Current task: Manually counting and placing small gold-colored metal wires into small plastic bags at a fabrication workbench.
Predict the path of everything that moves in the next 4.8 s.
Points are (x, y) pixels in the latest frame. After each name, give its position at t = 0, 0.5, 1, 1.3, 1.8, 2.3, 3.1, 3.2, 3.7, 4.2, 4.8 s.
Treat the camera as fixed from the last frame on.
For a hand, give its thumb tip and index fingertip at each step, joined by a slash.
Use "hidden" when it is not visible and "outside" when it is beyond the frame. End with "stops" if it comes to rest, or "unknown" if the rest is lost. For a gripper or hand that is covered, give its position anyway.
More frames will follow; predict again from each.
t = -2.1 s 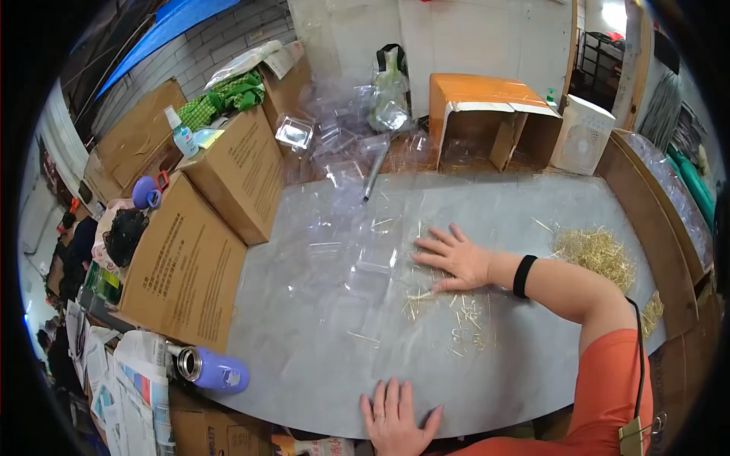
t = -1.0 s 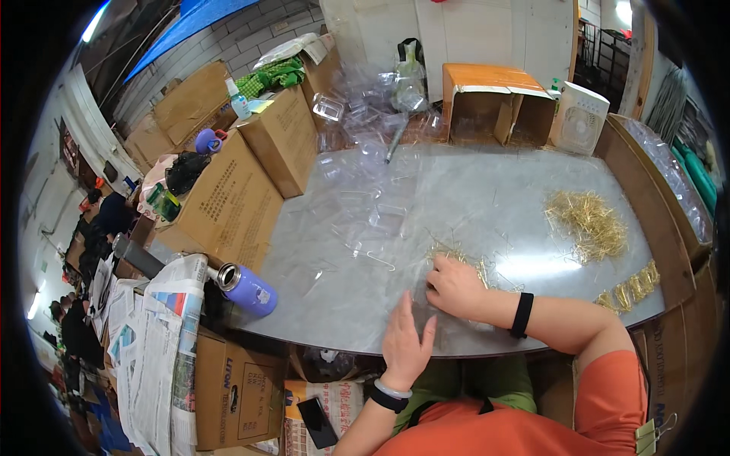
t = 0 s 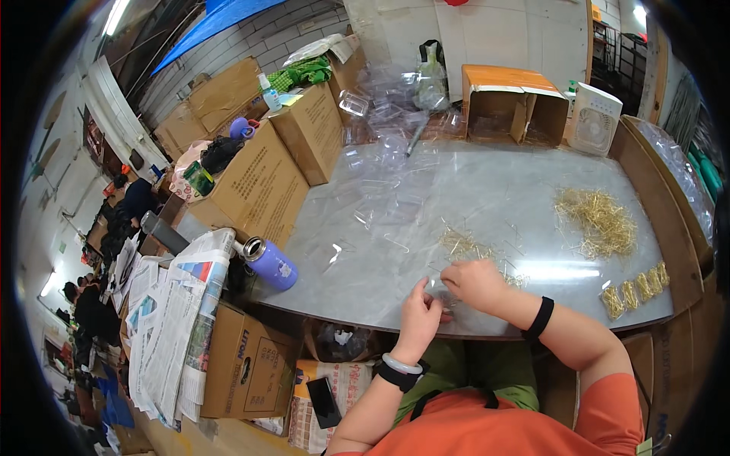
small clear plastic box: (440, 292) (444, 300) (446, 303) (450, 304) (444, 306) (452, 305) (465, 306) (464, 307) (462, 311) (462, 310) hidden
left hand: (436, 300)/(429, 279) (432, 307)/(420, 283) (432, 309)/(423, 285) (434, 311)/(424, 287) (435, 316)/(429, 292) (435, 317)/(427, 291) (456, 320)/(456, 295) (456, 320)/(456, 295) (458, 321)/(457, 296) (459, 321)/(460, 296) (464, 319)/(463, 300)
right hand: (446, 285)/(449, 282) (465, 294)/(466, 288) (461, 296)/(460, 293) (462, 283)/(469, 277) (453, 296)/(465, 287) (468, 302)/(474, 286) (481, 297)/(486, 289) (477, 298)/(483, 289) (470, 326)/(472, 317) (473, 323)/(475, 318) (480, 314)/(482, 311)

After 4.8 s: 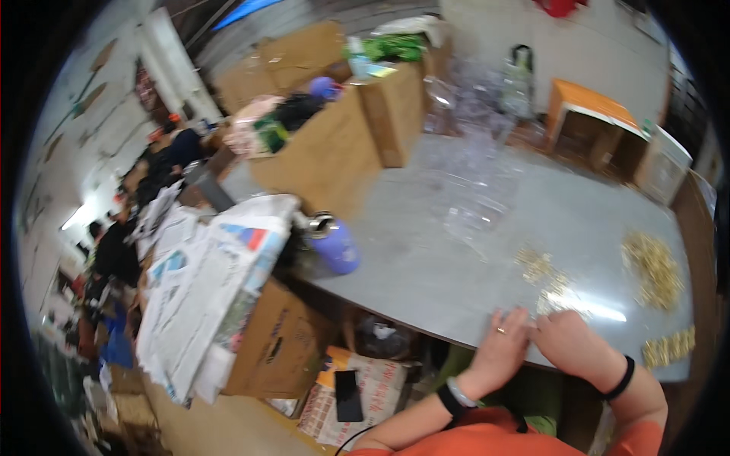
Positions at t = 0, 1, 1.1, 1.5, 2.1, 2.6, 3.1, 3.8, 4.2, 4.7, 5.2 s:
small clear plastic box: hidden (513, 331) (503, 329) (499, 321) (504, 334) (454, 287) stops
small bunch of gold wires: (554, 294) (554, 294) (554, 294) (554, 294) (554, 294) (554, 294) (558, 301) (555, 335) (574, 340) (560, 336) (568, 342)
left hand: (522, 342)/(528, 323) (508, 342)/(509, 320) (500, 342)/(500, 320) (501, 341)/(502, 319) (494, 347)/(499, 324) (494, 328)/(495, 300) (538, 360)/(545, 324) (534, 360)/(547, 309) (542, 358)/(565, 327) (540, 362)/(551, 312) (547, 360)/(555, 321)
right hand: (544, 342)/(546, 340) (492, 268)/(492, 263) (497, 274)/(495, 266) (433, 267)/(427, 239) (537, 307)/(531, 288) (554, 350)/(579, 317) (549, 348)/(558, 319) (550, 357)/(542, 341) (556, 356)/(579, 318) (561, 353)/(559, 331) (568, 362)/(577, 341)

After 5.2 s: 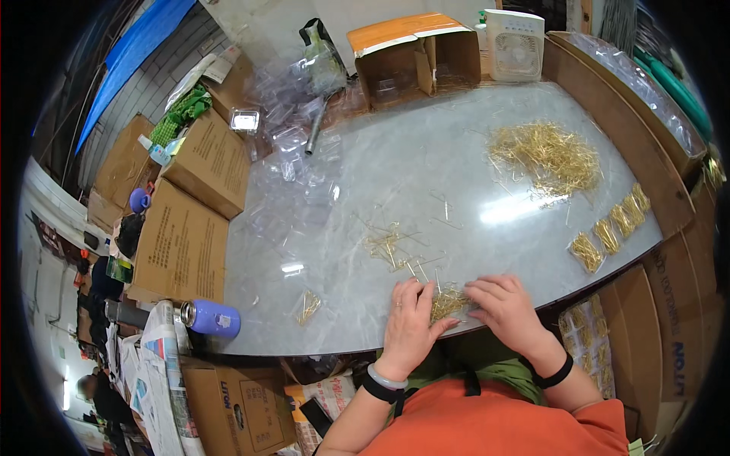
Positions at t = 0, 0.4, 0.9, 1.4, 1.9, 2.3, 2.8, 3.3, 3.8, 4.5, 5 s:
small bunch of gold wires: (446, 303) (445, 309) (447, 310) (445, 307) (446, 304) (450, 305) (444, 307) (429, 316) (420, 310) (426, 311) (441, 300)
left hand: (451, 319)/(431, 282) (451, 322)/(440, 286) (452, 320)/(444, 289) (453, 320)/(435, 282) (453, 321)/(434, 280) (451, 320)/(444, 282) (447, 318)/(437, 280) (441, 329)/(425, 273) (423, 324)/(411, 288) (417, 316)/(412, 292) (420, 316)/(412, 294)
right hand: (474, 312)/(469, 289) (462, 292)/(444, 273) (454, 285)/(438, 269) (476, 270)/(464, 260) (481, 300)/(476, 281) (475, 301)/(463, 283) (476, 306)/(458, 273) (447, 320)/(433, 293) (441, 320)/(431, 295) (440, 323)/(431, 288) (455, 316)/(450, 280)

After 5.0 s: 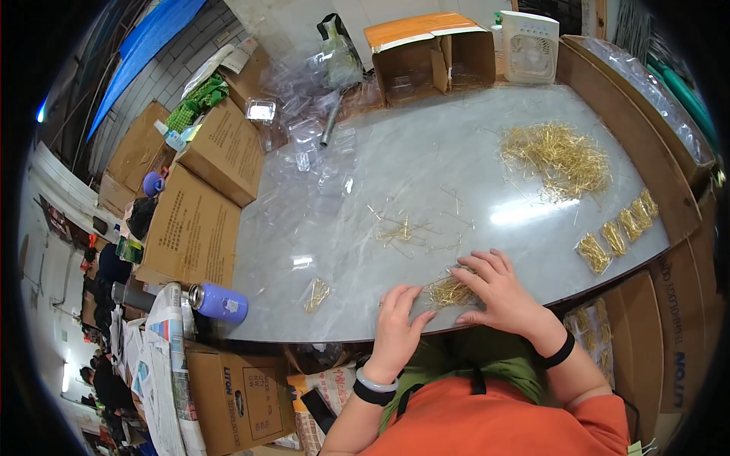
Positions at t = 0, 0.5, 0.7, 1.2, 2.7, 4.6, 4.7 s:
small bunch of gold wires: (448, 292) (445, 293) (459, 291) (458, 294) (434, 306) hidden hidden
left hand: (427, 309)/(420, 286) (441, 314)/(436, 274) (454, 316)/(447, 272) (457, 311)/(452, 275) (433, 324)/(426, 286) (399, 286)/(388, 266) (413, 294)/(401, 269)
right hand: (462, 311)/(458, 273) (459, 310)/(454, 279) (474, 300)/(467, 269) (485, 302)/(472, 268) (450, 322)/(439, 291) (404, 304)/(395, 283) (397, 295)/(380, 277)

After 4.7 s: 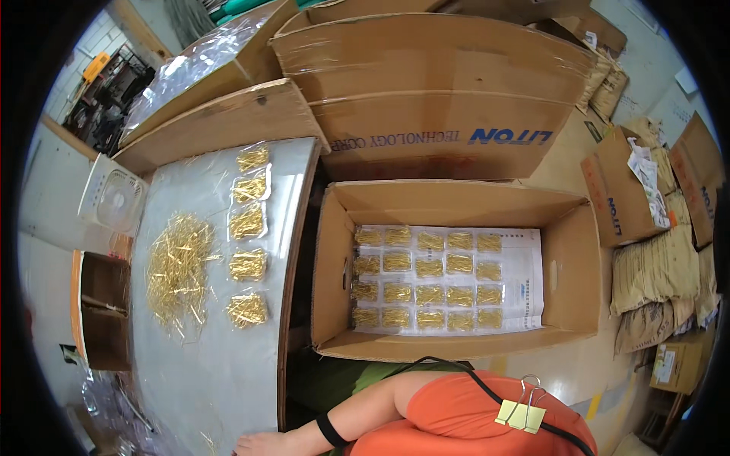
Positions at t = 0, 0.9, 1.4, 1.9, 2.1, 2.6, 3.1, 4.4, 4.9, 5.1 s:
left hand: outside/(244, 453) outside/(243, 452) (286, 448)/(246, 454) (285, 449)/(254, 445) (283, 449)/(250, 447) (285, 454)/(239, 449) outside outside outside outside
right hand: outside outside/(239, 448) (261, 433)/(238, 429) (283, 449)/(245, 447) (284, 447)/(251, 445) (281, 453)/(257, 451) outside (277, 450)/(255, 452) stops

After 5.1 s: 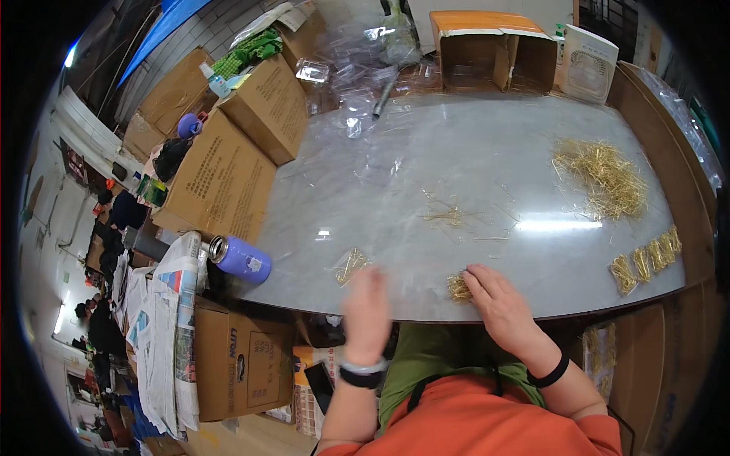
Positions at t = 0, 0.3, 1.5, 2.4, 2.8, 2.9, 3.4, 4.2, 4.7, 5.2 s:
small clear plastic box: (350, 266) (348, 266) (450, 303) (485, 292) (483, 293) (484, 292) (480, 293) (464, 303) stops
small bunch of gold wires: (459, 287) (458, 287) (451, 303) (480, 291) (477, 292) (478, 290) (474, 293) (466, 298) (461, 296) (467, 297)
left hand: (379, 279)/(376, 275) (326, 274)/(318, 282) (442, 295)/(437, 278) (476, 308)/(470, 273) (473, 309)/(468, 274) (473, 309)/(469, 274) (472, 309)/(468, 275) (473, 317)/(447, 267) (474, 317)/(444, 267) (479, 321)/(446, 268)
right hand: (481, 302)/(467, 274) (482, 302)/(467, 276) (463, 311)/(459, 297) (501, 304)/(505, 275) (501, 290)/(501, 274) (502, 288)/(500, 276) (479, 321)/(494, 286) (461, 308)/(472, 282) (452, 298)/(463, 279) (461, 295)/(469, 281)

